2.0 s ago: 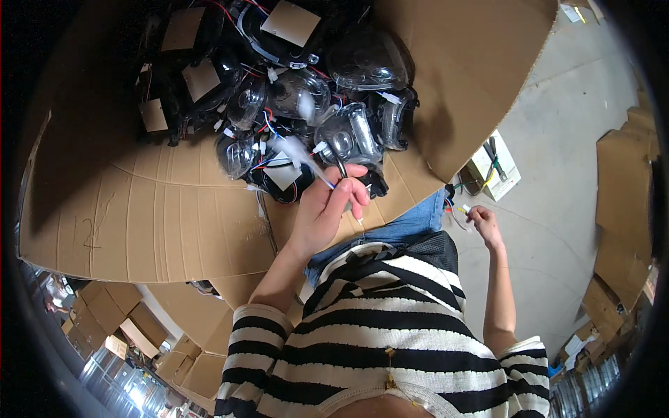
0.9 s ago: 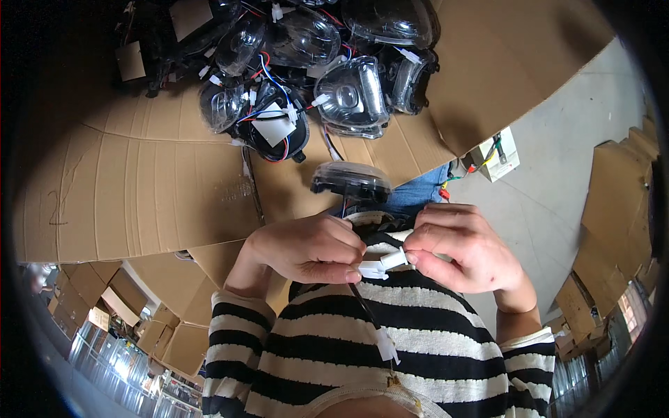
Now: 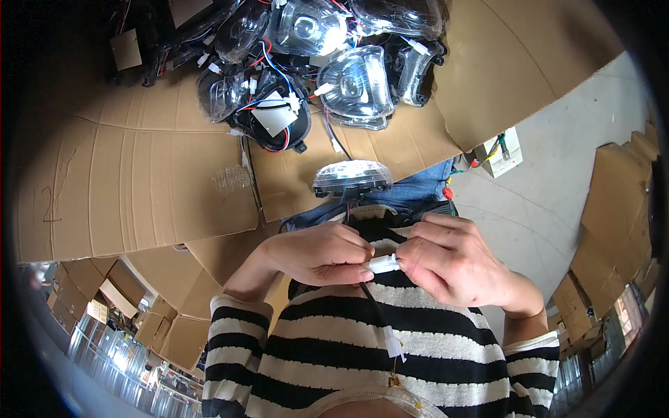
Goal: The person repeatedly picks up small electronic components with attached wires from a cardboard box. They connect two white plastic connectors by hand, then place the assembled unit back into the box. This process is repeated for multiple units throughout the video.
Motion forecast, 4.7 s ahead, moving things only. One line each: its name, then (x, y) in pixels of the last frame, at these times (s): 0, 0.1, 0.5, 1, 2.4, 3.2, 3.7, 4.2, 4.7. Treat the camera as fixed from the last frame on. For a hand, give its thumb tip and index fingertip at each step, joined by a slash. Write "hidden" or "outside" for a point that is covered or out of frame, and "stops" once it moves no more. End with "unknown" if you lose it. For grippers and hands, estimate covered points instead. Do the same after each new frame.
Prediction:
white test plug with wires: (386, 263) (390, 252) (433, 261) (401, 257) (457, 236) (400, 239) (383, 245) (372, 252) (366, 259)
black headlamp with clear lens and wires: (352, 179) (351, 181) (333, 164) (317, 154) (283, 190) (182, 247) hidden hidden hidden
left hand: (367, 279)/(353, 270) (362, 273)/(354, 270) (331, 244)/(341, 236) (329, 231)/(340, 219) (356, 252)/(351, 244) (163, 255)/(164, 252) (275, 148)/(282, 145) (289, 136)/(297, 142) (307, 135)/(311, 135)
right hand: (405, 265)/(416, 260) (419, 251)/(427, 249) (447, 264)/(442, 257) (412, 258)/(416, 253) (457, 240)/(456, 242) (411, 240)/(412, 243) (395, 247)/(397, 247) (383, 252)/(383, 249) (384, 261)/(381, 257)

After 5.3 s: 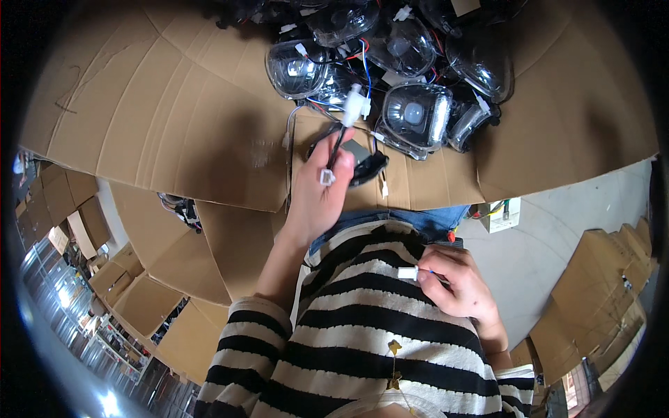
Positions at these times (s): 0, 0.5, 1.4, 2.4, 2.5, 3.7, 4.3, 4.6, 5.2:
white test plug with wires: (408, 273) (450, 264) (420, 285) (475, 258) (476, 262) (457, 274) (432, 271) (429, 271) (429, 266)
black headlamp with clear lens and wires: (353, 160) (363, 179) (392, 180) (393, 179) (392, 178) (372, 179) (131, 232) (170, 203) hidden
left hand: (348, 158)/(344, 130) (374, 261)/(384, 250) (383, 287)/(358, 264) (395, 270)/(393, 266) (390, 265)/(394, 261) (413, 280)/(421, 272) (75, 341)/(71, 327) (138, 204)/(139, 199) (361, 138)/(365, 127)
right hand: (423, 276)/(422, 273) (462, 265)/(461, 263) (434, 291)/(440, 284) (471, 270)/(474, 266) (477, 270)/(479, 266) (468, 277)/(470, 271) (445, 275)/(444, 269) stops

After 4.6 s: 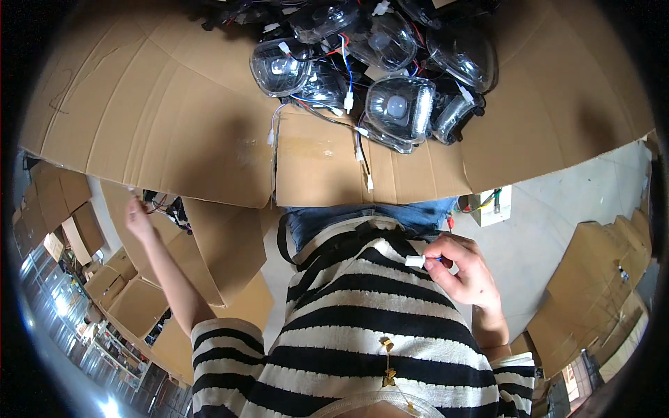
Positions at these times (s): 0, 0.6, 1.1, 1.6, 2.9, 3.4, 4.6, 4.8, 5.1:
white test plug with wires: (415, 261) (415, 257) (398, 243) (400, 235) (427, 215) (416, 222) (390, 224) (383, 230) (376, 239)
black headlamp with clear lens and wires: (281, 67) (281, 67) (338, 114) (347, 117) (342, 120) (343, 116) (363, 144) (366, 150) (367, 159)
left hand: (131, 202)/(133, 197) (349, 133)/(353, 122) (369, 205)/(377, 196) (372, 218)/(386, 198) (366, 187)/(373, 167) (364, 167)/(362, 163) (357, 242)/(361, 238) (358, 245)/(365, 246) (359, 254)/(357, 253)
right hand: (429, 265)/(428, 258) (429, 262)/(429, 255) (413, 248)/(413, 241) (413, 239)/(414, 233) (436, 223)/(437, 223) (430, 228)/(432, 227) (404, 227)/(407, 221) (399, 237)/(404, 232) (392, 247)/(396, 241)

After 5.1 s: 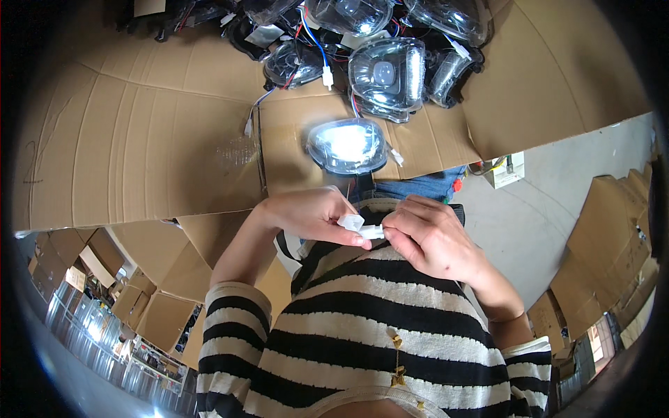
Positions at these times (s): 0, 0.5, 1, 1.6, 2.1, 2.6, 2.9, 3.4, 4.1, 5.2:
white test plug with wires: (373, 232) (416, 208) (420, 205) (423, 204) (417, 200) (413, 216) (402, 230) (402, 218) (450, 245) (435, 226)
black headlamp with clear lens and wires: (346, 146) (117, 266) (171, 216) hidden hidden hidden hidden hidden hidden hidden
black headlamp with clear lens and wires: (386, 75) (386, 75) (386, 75) (386, 75) (400, 116) (396, 127) (381, 132) (387, 131) (393, 126) (119, 247)
left hand: (358, 250)/(357, 246) (89, 356)/(83, 340) (172, 234)/(167, 229) (360, 136)/(359, 132) (387, 198)/(388, 191) (386, 230)/(383, 230) (385, 228)/(374, 226) (383, 230)/(384, 237) (380, 215)/(388, 213) (86, 357)/(81, 348)
right hand: (392, 239)/(396, 232) (432, 215)/(432, 213) (437, 211)/(437, 211) (439, 211)/(439, 211) (433, 208)/(432, 204) (429, 220)/(428, 216) (421, 230)/(420, 227) (418, 220)/(420, 216) (465, 249)/(465, 249) (452, 230)/(452, 229)

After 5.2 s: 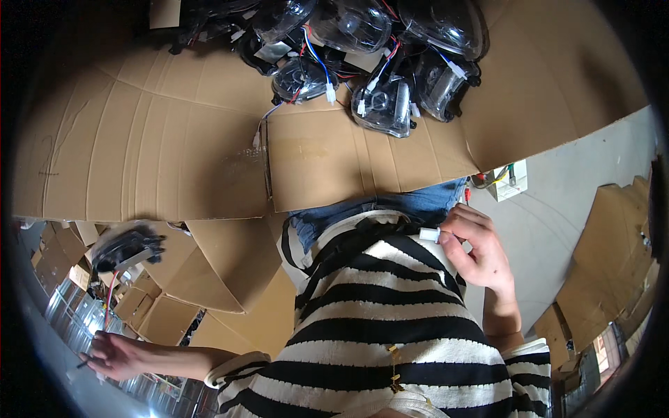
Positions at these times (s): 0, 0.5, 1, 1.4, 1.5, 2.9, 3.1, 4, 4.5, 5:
white test plug with wires: (430, 235) (433, 229) (424, 228) (420, 222) (408, 225) (378, 184) (383, 200) (399, 195) (405, 217) (403, 220)
black headlamp with clear lens and wires: (128, 249) (179, 223) hidden hidden hidden hidden hidden hidden hidden hidden
black headlamp with clear lens and wires: (301, 80) (301, 80) (301, 80) (310, 100) (319, 118) (324, 105) (322, 103) (313, 96) (323, 118) (330, 121)
left hand: (87, 350)/(83, 341) (169, 227)/(171, 232) (260, 127)/(256, 128) (325, 180)/(332, 171) (342, 197)/(354, 191) (358, 187)/(368, 171) (339, 202)/(344, 193) (329, 138)/(324, 138) (378, 206)/(380, 198) (376, 224)/(373, 228)
right hand: (447, 239)/(446, 238) (446, 234)/(447, 234) (440, 234)/(441, 232) (436, 229)/(438, 226) (423, 231)/(425, 228) (388, 190)/(383, 196) (397, 198)/(395, 200) (412, 197)/(411, 204) (418, 221)/(417, 223) (415, 226)/(415, 223)

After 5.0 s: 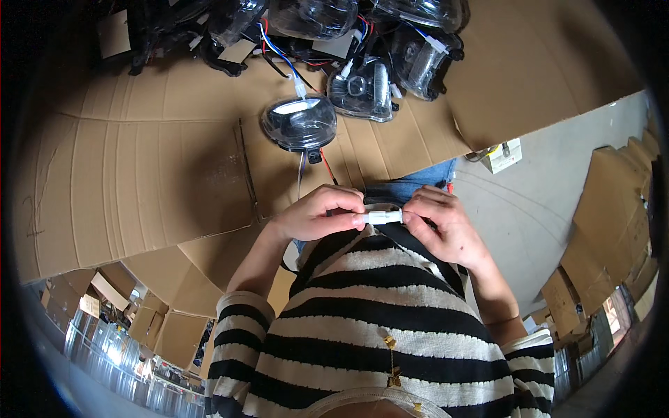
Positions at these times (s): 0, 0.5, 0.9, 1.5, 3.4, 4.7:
white test plug with wires: (393, 216) (409, 206) (391, 222) (403, 215) (401, 198) (405, 200)
black headlamp with clear lens and wires: (299, 123) (291, 200) (157, 281) hidden hidden hidden
black headlamp with clear lens and wires: (361, 90) (361, 90) (361, 90) (361, 90) (364, 114) (357, 112)
left hand: (365, 223)/(362, 227) (166, 331)/(165, 324) (101, 321)/(100, 314) (310, 115)/(317, 100) (372, 199)/(373, 213) (310, 179)/(306, 173)
right hand: (407, 222)/(406, 218) (420, 211)/(418, 206) (409, 223)/(406, 220) (419, 216)/(418, 213) (414, 198)/(412, 198) (421, 205)/(419, 199)

